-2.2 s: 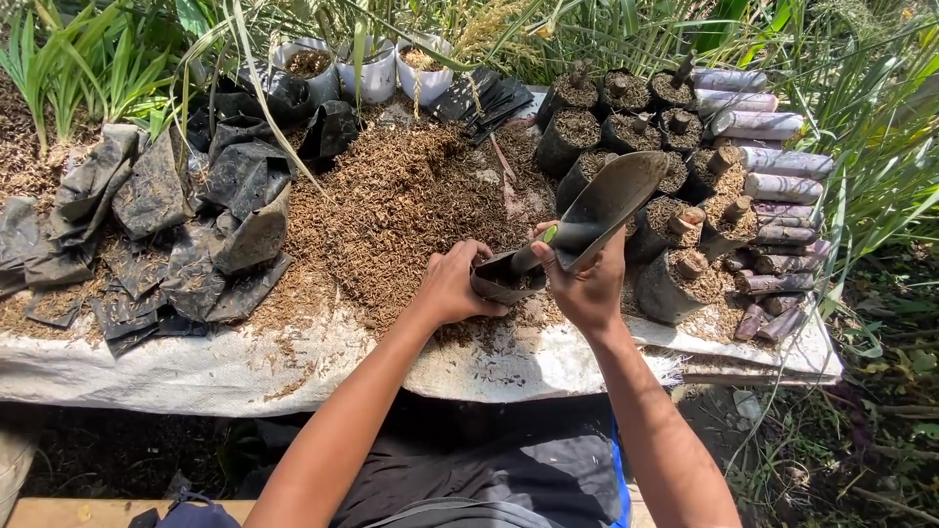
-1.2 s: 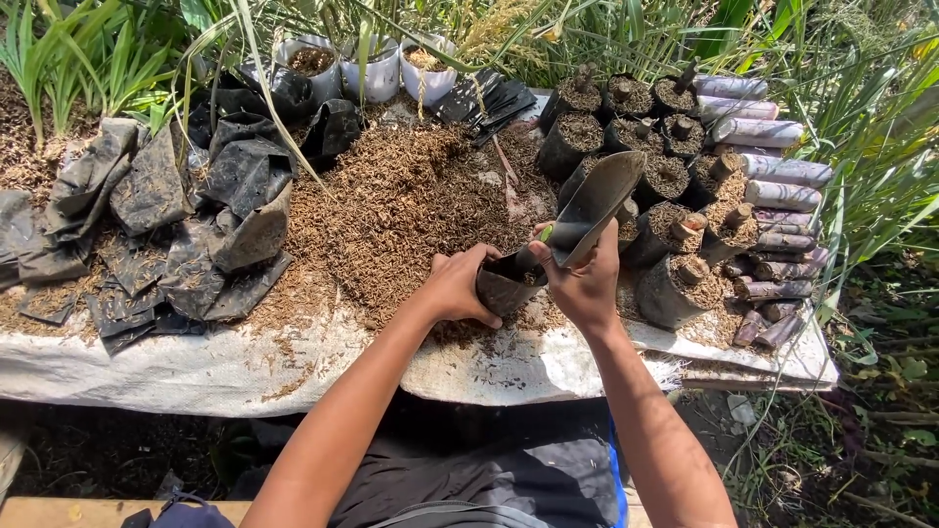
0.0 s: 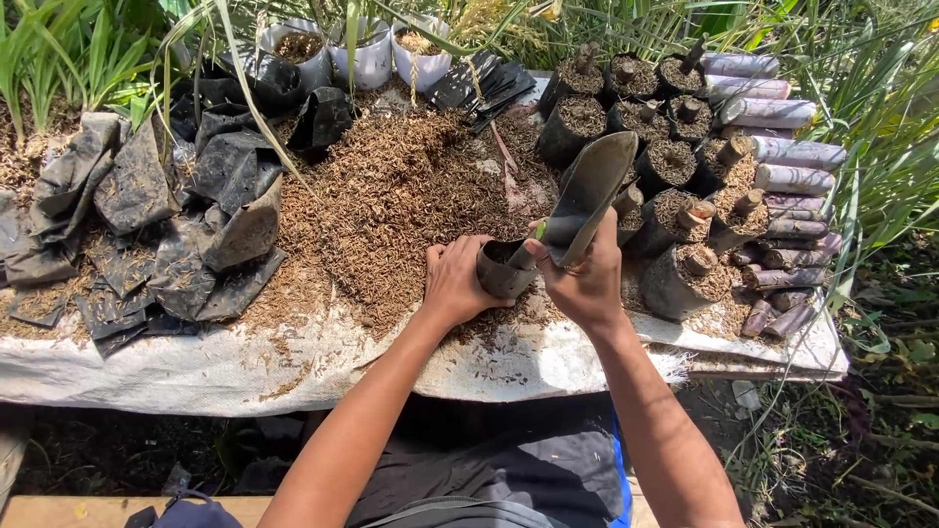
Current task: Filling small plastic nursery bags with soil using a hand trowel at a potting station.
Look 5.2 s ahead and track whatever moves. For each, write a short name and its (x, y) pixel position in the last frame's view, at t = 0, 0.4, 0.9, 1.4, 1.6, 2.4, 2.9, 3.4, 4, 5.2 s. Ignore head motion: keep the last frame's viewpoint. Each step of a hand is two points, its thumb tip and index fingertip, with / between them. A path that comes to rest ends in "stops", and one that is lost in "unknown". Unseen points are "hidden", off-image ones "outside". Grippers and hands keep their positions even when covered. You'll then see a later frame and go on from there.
hand trowel with green-accented handle: (569, 216) (552, 223) (542, 218) (572, 215) (563, 222) (571, 224) (555, 222) (562, 220) stops
right hand: (533, 243)/(570, 208) (511, 247)/(544, 216) (504, 233)/(539, 195) (534, 237)/(567, 206) (523, 242)/(555, 212) (528, 243)/(561, 222) (511, 238)/(545, 212) (522, 235)/(556, 206) (522, 245)/(554, 212) (532, 235)/(563, 207)

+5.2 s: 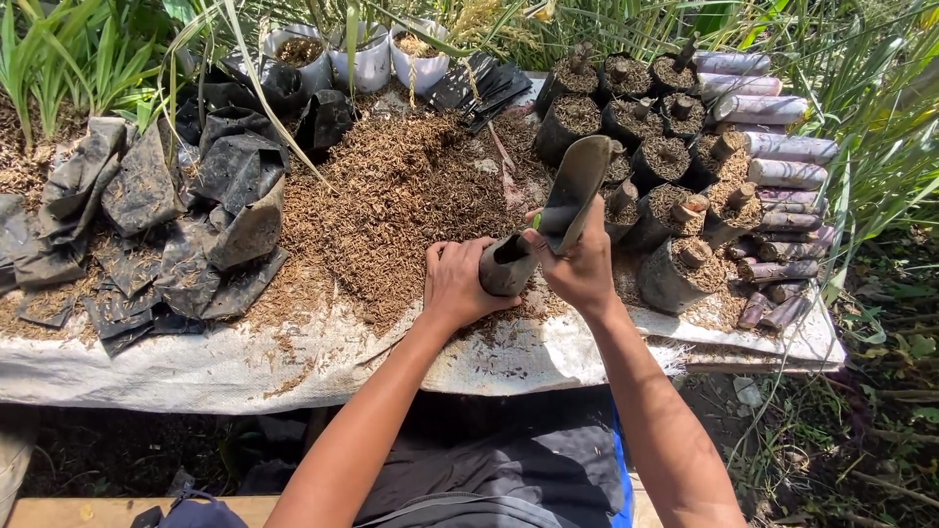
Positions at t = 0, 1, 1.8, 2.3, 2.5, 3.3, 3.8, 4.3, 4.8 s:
hand trowel with green-accented handle: (562, 213) (609, 202) (564, 204) (529, 212) (520, 225) (523, 237) stops
black plastic nursery bag: (505, 267) (508, 267) (468, 243) (473, 244) (480, 244) (488, 249) stops
left hand: (521, 303)/(495, 240) (515, 305)/(491, 241) (503, 272)/(457, 232) (504, 270)/(458, 232) (507, 273)/(463, 232) (512, 281)/(468, 230) stops
right hand: (529, 230)/(558, 202) (549, 212)/(577, 191) (529, 219)/(596, 171) (522, 249)/(543, 205) (519, 258)/(530, 223) (768, 282)/(764, 267) (778, 275)/(763, 250) (769, 270)/(758, 268) (680, 243)/(675, 218)

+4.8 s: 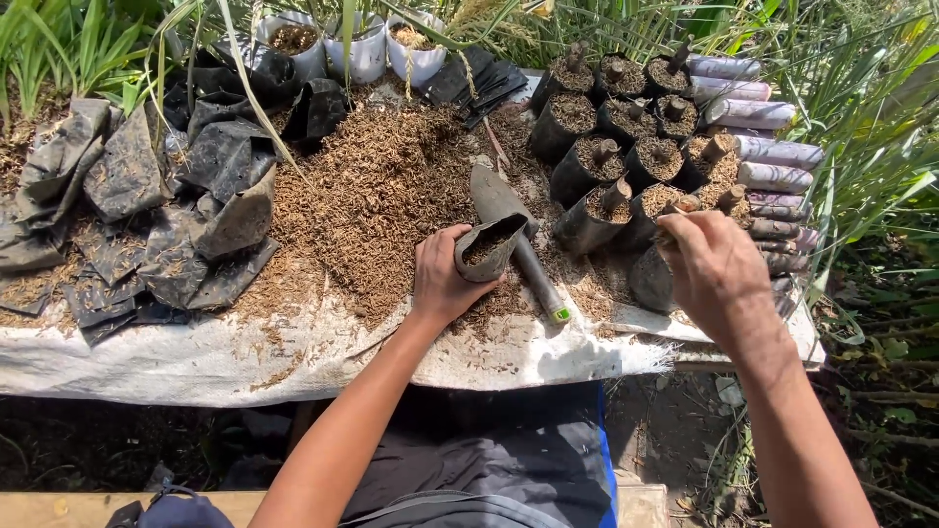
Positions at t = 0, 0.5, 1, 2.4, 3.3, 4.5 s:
short brown stem cutting: (668, 223) (545, 249) (497, 251) (485, 238) (492, 229) (492, 227)
left hand: (506, 280)/(467, 228) (500, 277)/(469, 232) (495, 274)/(469, 231) (503, 281)/(458, 214) (506, 261)/(467, 199) (498, 241)/(489, 218)
right hand: (673, 242)/(669, 217) (551, 270)/(539, 240) (519, 266)/(512, 246) (498, 238)/(485, 211) (493, 245)/(500, 204) (501, 238)/(499, 232)

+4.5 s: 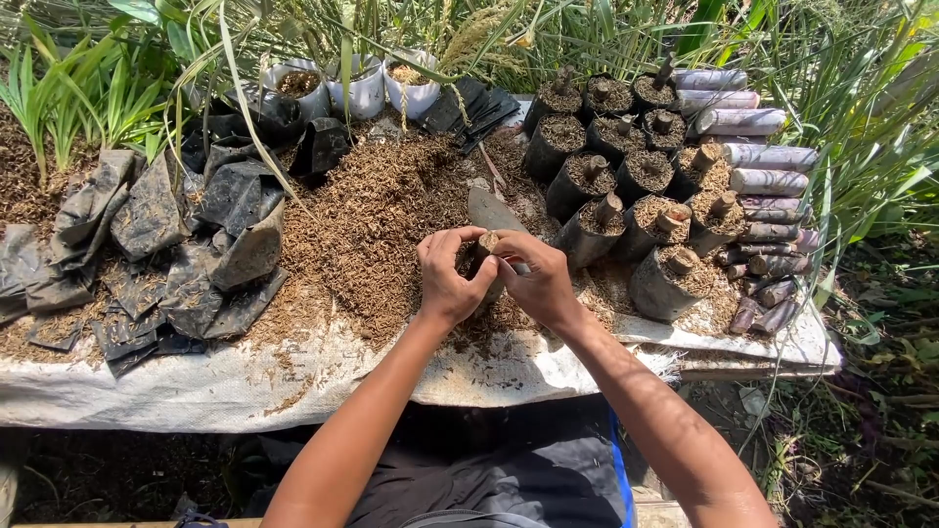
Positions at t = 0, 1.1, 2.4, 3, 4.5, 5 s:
hand trowel with green-accented handle: (511, 235) (514, 254) (504, 233) (488, 233) (485, 231) (504, 226)
short brown stem cutting: (486, 246) (472, 249) (469, 269) (473, 271) (468, 266) (463, 268)
left hand: (493, 259)/(483, 238) (478, 244)/(475, 241) (480, 265)/(479, 260) (485, 268)/(483, 261) (480, 264)/(478, 258) (476, 265)/(474, 256)
right hand: (495, 257)/(492, 250) (539, 307)/(556, 289) (545, 284)/(542, 265) (534, 261)/(526, 247) (514, 255)/(519, 244) (553, 250)/(552, 239)

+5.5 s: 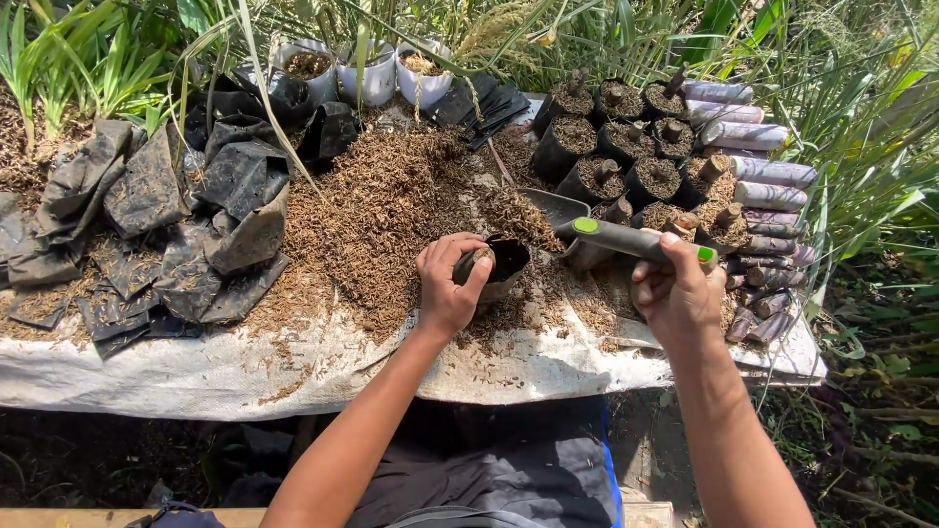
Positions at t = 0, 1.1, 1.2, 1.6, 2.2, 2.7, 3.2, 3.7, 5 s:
hand trowel with green-accented handle: (590, 229) (605, 245) (602, 238) (594, 235) (590, 228) (573, 219) (575, 227) (592, 226) (569, 236)
short brown stem cutting: (472, 263) (476, 264) (477, 263) (476, 263) (486, 263) (495, 264) (495, 264) (497, 262) (490, 264)
left hand: (487, 257)/(485, 250) (492, 261)/(492, 252) (492, 260)/(491, 252) (492, 259)/(491, 253) (502, 261)/(499, 251) (510, 267)/(504, 254) (507, 263)/(486, 235) (506, 264)/(488, 237) (504, 264)/(499, 247)
right hand: (669, 238)/(647, 238) (685, 216)/(679, 231) (678, 201)/(673, 229) (654, 176)/(669, 204) (634, 177)/(626, 204) (616, 176)/(611, 178) (622, 208)/(613, 199) (660, 203)/(649, 196) (632, 254)/(624, 249)

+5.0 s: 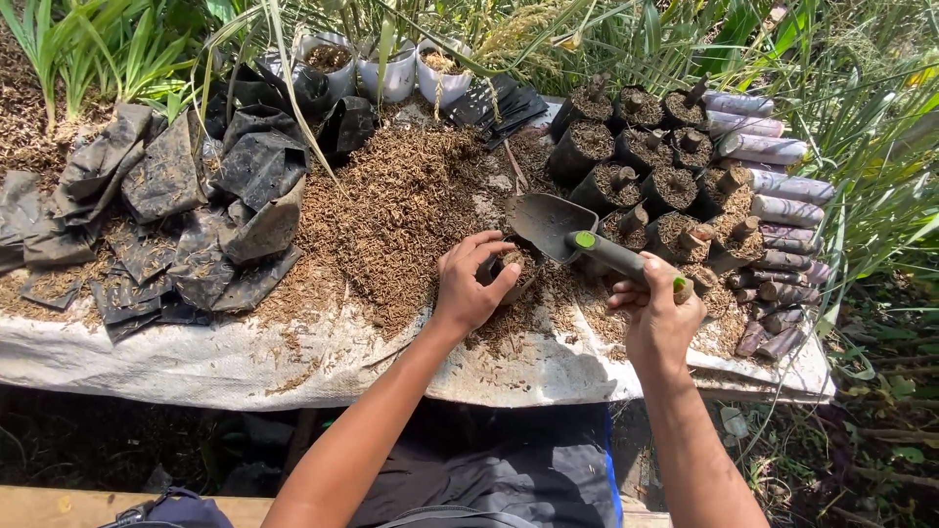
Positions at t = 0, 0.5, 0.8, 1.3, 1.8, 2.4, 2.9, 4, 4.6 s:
hand trowel with green-accented handle: (585, 241) (607, 320) (603, 335) (603, 342) (595, 346) (610, 374) (591, 359) (590, 357) (608, 369)
short brown stem cutting: (503, 265) (511, 252) stops
left hand: (518, 266)/(513, 249) (523, 254)/(511, 249) (523, 244)/(513, 242) (530, 242)/(509, 268) (517, 238)/(505, 264) (513, 240)/(503, 262) (535, 236)/(513, 236) (494, 319)/(502, 200) (494, 308)/(490, 202)
right hand: (649, 262)/(640, 257) (672, 362)/(664, 349) (668, 380)/(658, 367) (672, 386)/(659, 373) (659, 390)/(650, 377) (687, 418)/(669, 407) (660, 404)/(646, 391) (655, 402)/(642, 387) (679, 416)/(664, 403)

